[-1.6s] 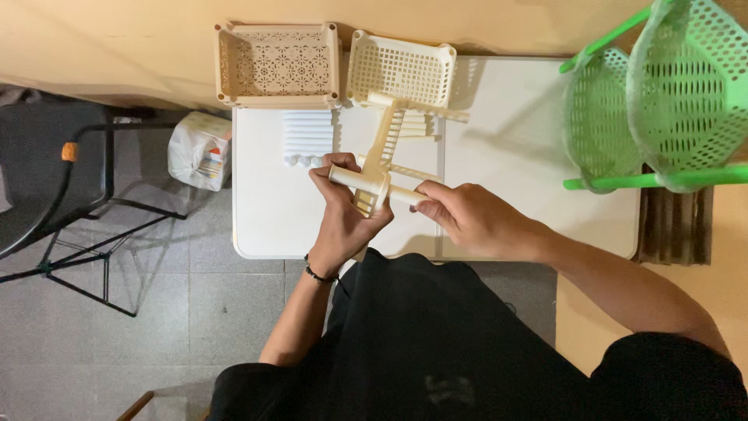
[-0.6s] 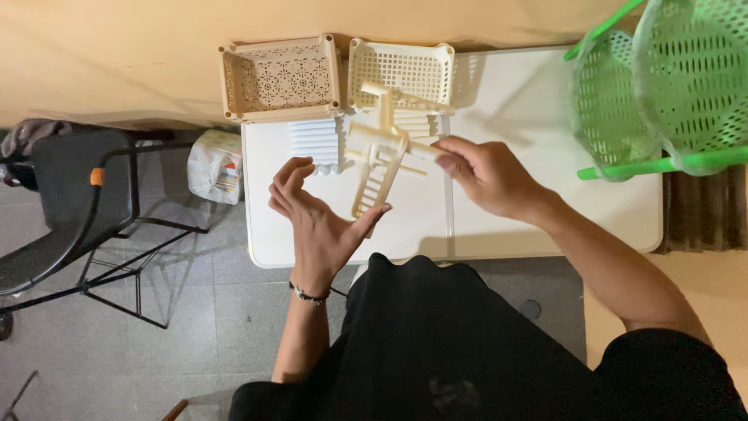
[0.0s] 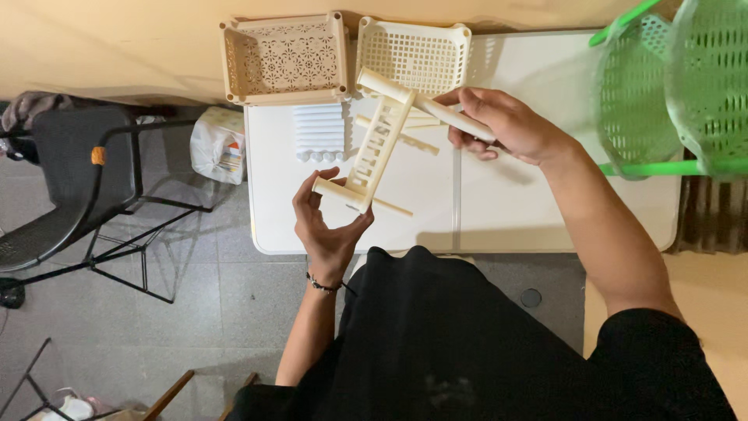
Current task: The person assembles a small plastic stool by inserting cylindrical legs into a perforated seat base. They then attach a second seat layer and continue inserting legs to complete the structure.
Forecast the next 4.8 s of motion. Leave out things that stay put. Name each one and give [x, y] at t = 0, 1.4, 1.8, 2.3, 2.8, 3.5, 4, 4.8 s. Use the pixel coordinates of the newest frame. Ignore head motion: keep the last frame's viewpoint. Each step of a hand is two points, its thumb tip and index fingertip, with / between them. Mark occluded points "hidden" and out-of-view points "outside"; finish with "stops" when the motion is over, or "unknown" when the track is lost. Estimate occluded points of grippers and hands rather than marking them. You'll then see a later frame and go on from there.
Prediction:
cream perforated tray with legs: [378, 146] [354, 168] [379, 157] [391, 148] [401, 144] [390, 135] [401, 138] [381, 141]
cream cylindrical leg: [451, 117] [409, 110] [440, 107] [453, 107] [460, 120] [451, 102] [467, 112] [439, 65]
cream cylindrical leg: hidden [461, 132] [445, 173] [435, 186] [441, 194] [433, 188] [428, 187] [408, 173]
left hand: [371, 209]/[319, 174] [353, 183]/[318, 171] [381, 182]/[343, 166] [394, 191]/[352, 173] [404, 192]/[363, 162] [392, 175]/[353, 154] [394, 177]/[356, 151] [361, 167]/[321, 159]
right hand: [466, 94]/[436, 109] [466, 152]/[465, 146] [459, 184]/[459, 168] [453, 191]/[457, 176] [455, 203]/[452, 205] [434, 199]/[439, 180] [439, 183]/[424, 204] [492, 169]/[470, 179]

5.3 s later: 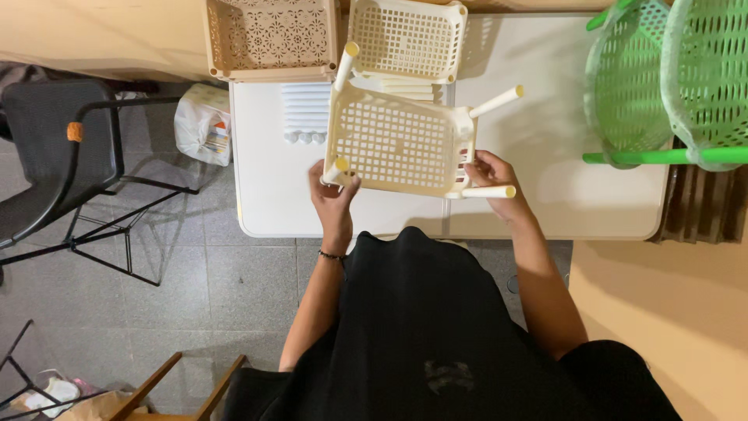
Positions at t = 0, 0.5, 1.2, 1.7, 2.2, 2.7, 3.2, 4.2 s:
cream perforated tray with legs: [397, 143] [407, 158] [403, 170] [403, 170] [403, 170] [403, 170] [403, 170] [413, 165]
cream perforated tray: [406, 39] [406, 39] [406, 39] [402, 18] [421, 15] [418, 133] [414, 170] [503, 215]
cream cylindrical leg: [346, 67] [351, 126] [347, 142] [347, 142] [347, 142] hidden hidden [357, 136]
cream cylindrical leg: [337, 171] [354, 195] [352, 201] [352, 201] [352, 201] [352, 201] [358, 200] [368, 198]
left hand: [356, 177]/[332, 158] [349, 180]/[358, 181] [328, 131]/[325, 131] [370, 34]/[343, 10] [358, 40]/[354, 36] [340, 151]/[343, 152] [348, 156]/[344, 163] [375, 205]/[373, 193]
right hand: [464, 166]/[461, 157] [451, 164]/[449, 147] [471, 106]/[469, 108] [453, 61]/[456, 56] [481, 54]/[483, 49] [488, 153]/[488, 146] [454, 174]/[473, 145] [451, 181]/[440, 162]

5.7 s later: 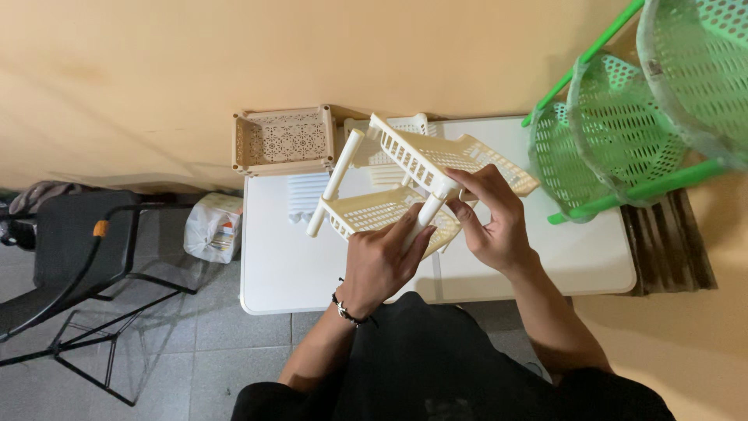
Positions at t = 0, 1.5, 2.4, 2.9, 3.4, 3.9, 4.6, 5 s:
cream perforated tray with legs: [380, 215] [388, 224] [375, 225] [369, 210] [366, 212] [378, 227] [372, 221] [363, 207]
cream perforated tray: [450, 161] [440, 186] [435, 173] [434, 160] [427, 160] [430, 170] [430, 177] [417, 163]
cream cylindrical leg: [342, 164] [373, 174] [393, 196] [391, 198] [391, 205] [391, 220] [402, 240] [414, 239]
cream cylindrical leg: [428, 210] [446, 242] [435, 267] [431, 260] [438, 253] [452, 263] [453, 266] [444, 259]
left hand: [430, 231]/[421, 203] [448, 256]/[443, 230] [398, 191]/[397, 201] [392, 193]/[395, 205] [361, 213]/[364, 206] [365, 234]/[356, 242] [379, 251]/[362, 257] [387, 251]/[367, 251]
right hand: [452, 202]/[450, 170] [421, 175]/[417, 141] [432, 228]/[424, 174] [435, 227]/[423, 180] [444, 215]/[435, 168] [447, 218]/[426, 174] [482, 144]/[448, 133] [424, 133]/[413, 136]

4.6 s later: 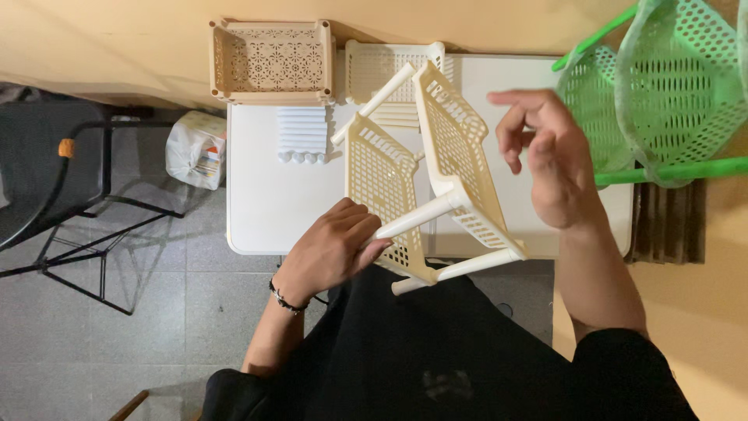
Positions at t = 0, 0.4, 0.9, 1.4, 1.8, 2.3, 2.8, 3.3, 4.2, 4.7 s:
cream perforated tray with legs: [383, 193] [373, 176] [384, 157] [397, 177] [407, 197] [407, 200] [404, 196] [405, 201] [397, 207] [397, 208]
cream perforated tray: [462, 158] [451, 147] [471, 135] [475, 143] [474, 157] [464, 139] [466, 141] [461, 144] [459, 157] [446, 154]
cream cylindrical leg: [415, 218] [429, 219] [452, 232] [475, 253] [479, 257] [471, 248] [468, 247] [465, 246] [475, 241] [475, 243]
cream cylindrical leg: [473, 264] [465, 256] [464, 244] [458, 193] hidden hidden hidden hidden hidden hidden
left hand: [392, 242]/[371, 244] [400, 244]/[378, 240] [427, 250]/[402, 242] [378, 188]/[356, 135] [386, 203]/[374, 191] [418, 221]/[398, 212] [416, 221]/[396, 213] [417, 214]/[399, 205] [413, 219]/[393, 214] [414, 219]/[394, 215]
right hand: [546, 141]/[497, 110] [470, 117]/[451, 112] [453, 182]/[459, 130] [477, 232]/[470, 189] [488, 248]/[476, 218] [460, 185]/[474, 150] [462, 196]/[478, 164] [461, 194]/[494, 156] [511, 69]/[491, 71] [421, 97]/[428, 79]

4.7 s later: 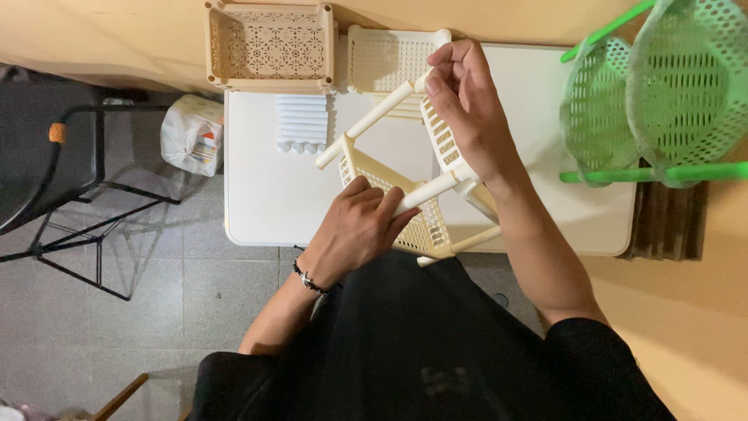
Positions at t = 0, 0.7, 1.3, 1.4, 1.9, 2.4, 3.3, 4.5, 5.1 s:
cream perforated tray with legs: [397, 201] [374, 181] [396, 206] [398, 208] [406, 211] [393, 208] [377, 169] [381, 159] [418, 185]
cream perforated tray: [450, 146] [456, 145] [455, 143] [455, 145] [458, 148] [448, 146] [460, 161] [453, 152] [443, 169]
cream cylindrical leg: [477, 239] [453, 218] hidden hidden hidden hidden [419, 157] hidden hidden
cream cylindrical leg: hidden [419, 159] [398, 107] [399, 111] [409, 119] [395, 116] [398, 99] [417, 81] hidden
left hand: [415, 213]/[394, 208] [430, 223]/[405, 219] [390, 177]/[402, 173] [399, 176]/[413, 190] [411, 174]/[417, 200] [405, 188]/[403, 183] [434, 206]/[418, 201] [382, 219]/[379, 203] [351, 196]/[363, 190]
right hand: [426, 86]/[434, 65] [438, 125]/[445, 84] [462, 201]/[451, 143] [460, 204]/[445, 148] [458, 206]/[441, 155] [457, 197]/[442, 150] [479, 122]/[463, 89] [534, 145]/[512, 130] [536, 146]/[520, 141]

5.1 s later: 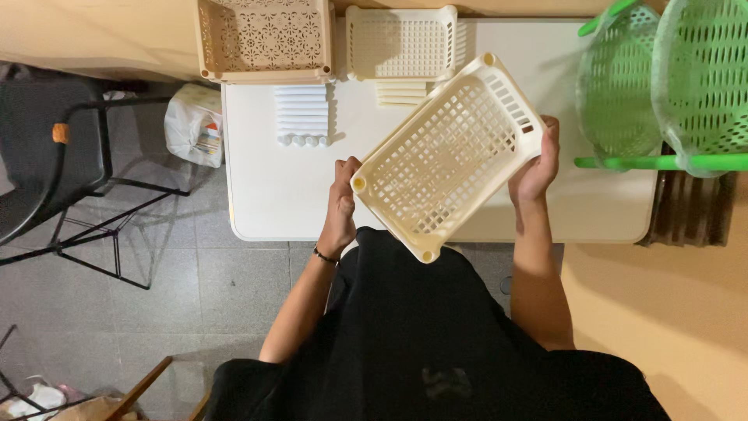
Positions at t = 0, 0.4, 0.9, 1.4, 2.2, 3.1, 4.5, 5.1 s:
cream perforated tray with legs: [421, 175] [420, 175] [409, 184] [401, 194] [402, 197] [380, 176] [378, 174] [375, 166]
cream perforated tray: [448, 158] [443, 162] [417, 179] [407, 188] [426, 192] [441, 201] [452, 175] [450, 183]
cream cylindrical leg: [401, 102] [401, 102] [401, 102] [401, 102] [403, 99] [438, 96] [446, 206] [478, 184]
left hand: [348, 193]/[363, 183] [345, 156]/[351, 171] [348, 127]/[351, 146] [348, 141]/[350, 156] [374, 157]/[367, 169] [423, 194]/[398, 188] [419, 207]/[420, 192] [415, 197]/[413, 184]
right hand: [551, 130]/[533, 124] [539, 164]/[527, 154] [486, 216]/[477, 198] [490, 205]/[478, 213] [407, 117]/[405, 104] [445, 112]/[447, 101] [442, 218]/[447, 193] [480, 196]/[482, 180]

